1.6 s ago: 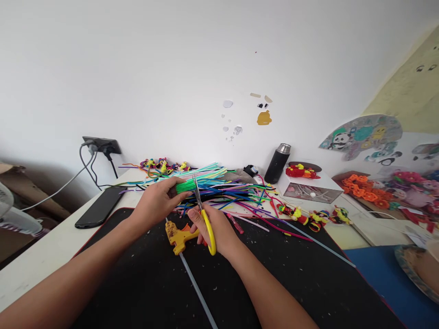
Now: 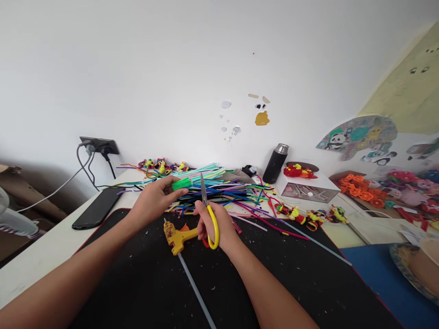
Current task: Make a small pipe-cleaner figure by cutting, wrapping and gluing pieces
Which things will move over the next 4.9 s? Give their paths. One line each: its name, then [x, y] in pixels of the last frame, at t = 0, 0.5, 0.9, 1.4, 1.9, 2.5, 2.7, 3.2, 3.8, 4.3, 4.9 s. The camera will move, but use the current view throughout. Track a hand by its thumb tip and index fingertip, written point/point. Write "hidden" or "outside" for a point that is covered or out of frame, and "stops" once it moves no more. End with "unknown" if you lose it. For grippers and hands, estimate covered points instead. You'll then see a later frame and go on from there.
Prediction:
scissors with yellow and red handles: [207, 213] [205, 211] [202, 215] [186, 232] [172, 259] [141, 270] [146, 272] stops
bundle of short green, blue and yellow pipe cleaners: [180, 185] [181, 185] [182, 186] [160, 170] [195, 203] [190, 196] [190, 196] [189, 194] [193, 199] [197, 198] [192, 205]
left hand: [189, 189]/[183, 188] [190, 189]/[184, 187] [191, 191]/[186, 189] [172, 176]/[166, 173] [199, 209]/[196, 205] [196, 201]/[188, 202] [197, 202]/[190, 202] [195, 201]/[191, 200] [199, 204]/[198, 194] [200, 198]/[194, 197] [199, 215]/[202, 206]
right hand: [195, 199]/[192, 214] [195, 200]/[189, 209] [187, 207]/[186, 217] [176, 217]/[167, 234] [139, 275]/[151, 254] [134, 287]/[145, 253] [145, 265]/[149, 257] [196, 195]/[189, 204] [199, 195]/[198, 197] [196, 198]/[195, 197] [194, 200]/[194, 206]

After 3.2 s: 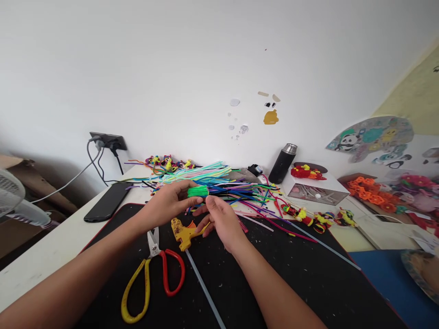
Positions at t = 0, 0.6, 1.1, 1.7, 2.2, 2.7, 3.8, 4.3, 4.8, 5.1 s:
bundle of short green, blue and yellow pipe cleaners: [197, 192] [202, 197] [205, 196] [200, 203] [196, 208] [190, 188] [184, 197] stops
left hand: [203, 199]/[199, 198] [207, 202]/[206, 192] [209, 197]/[202, 195] [207, 213]/[209, 204] [204, 215]/[205, 212] [203, 191]/[202, 195] [201, 185]/[188, 208] [201, 186]/[188, 209] [201, 186]/[189, 210] [204, 189]/[190, 210]
right hand: [205, 194]/[197, 201] [208, 193]/[206, 195] [205, 196]/[203, 195] [203, 198]/[202, 204] [199, 202]/[200, 208] [212, 191]/[206, 199] [195, 207]/[196, 216] [195, 207]/[195, 216] [196, 208]/[196, 218] [196, 209]/[196, 221]

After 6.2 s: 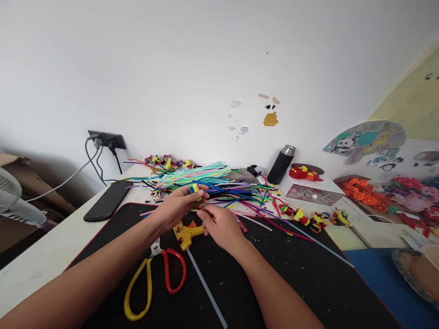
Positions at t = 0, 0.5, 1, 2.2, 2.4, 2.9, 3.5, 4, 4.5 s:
bundle of short green, blue and yellow pipe cleaners: [194, 189] [187, 191] [180, 194] [187, 201] [186, 193] [200, 194] [204, 199] stops
left hand: [207, 192]/[207, 190] [205, 187]/[198, 200] [204, 184]/[186, 204] [210, 192]/[191, 212] [204, 185]/[194, 199] [206, 190]/[206, 189] [202, 188]/[211, 193] [202, 190]/[208, 191] [204, 194]/[211, 192]
right hand: [198, 211]/[197, 218] [194, 219]/[194, 221] [192, 224]/[192, 225] [192, 225]/[192, 228] [194, 218]/[192, 222] [209, 197]/[206, 200] [206, 200]/[204, 207] [204, 201]/[199, 201] [198, 207]/[198, 211]

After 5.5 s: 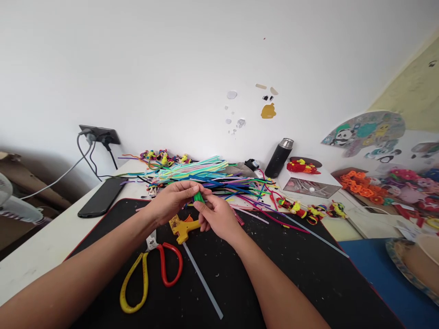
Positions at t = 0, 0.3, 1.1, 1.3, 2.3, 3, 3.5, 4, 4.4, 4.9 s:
bundle of short green, blue and yellow pipe cleaners: [198, 196] [199, 196] [198, 196] [198, 197] [198, 192] [159, 194] [139, 219] [138, 223] [137, 221] [139, 224]
left hand: [202, 187]/[206, 191] [201, 186]/[207, 185] [203, 186]/[207, 186] [204, 186]/[207, 188] [201, 192]/[207, 190] [167, 194]/[167, 196] [147, 215]/[145, 214] [144, 216]/[145, 216] [142, 221]/[142, 215] [142, 232]/[144, 217]

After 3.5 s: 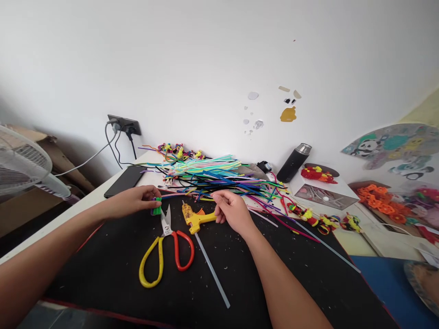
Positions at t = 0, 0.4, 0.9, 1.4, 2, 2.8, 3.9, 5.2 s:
bundle of short green, blue and yellow pipe cleaners: [156, 206] [154, 209] [154, 207] [155, 210] [155, 215] [157, 218] [151, 217] [150, 215]
left hand: [165, 203]/[161, 202] [162, 204]/[161, 204] [160, 208]/[158, 202] [159, 218]/[160, 205] [161, 221]/[163, 211] [161, 219]/[163, 215] [160, 211]/[160, 210] [157, 221]/[144, 219]
right hand: [212, 193]/[210, 198] [211, 194]/[210, 199] [210, 195]/[209, 200] [208, 199]/[208, 203] [207, 203]/[205, 205] [206, 203]/[205, 205] [207, 203]/[205, 204] [204, 207]/[204, 205]

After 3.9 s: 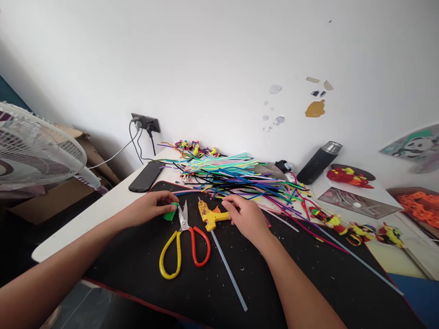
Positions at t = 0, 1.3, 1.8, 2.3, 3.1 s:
left hand: [178, 206]/[178, 205] [175, 216]/[163, 213] [174, 212]/[163, 211] unknown

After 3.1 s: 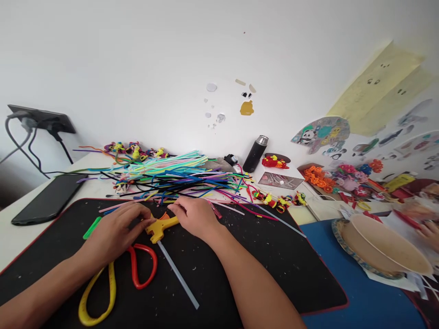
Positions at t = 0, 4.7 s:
right hand: [168, 206]/[173, 210] [214, 177]/[214, 178]

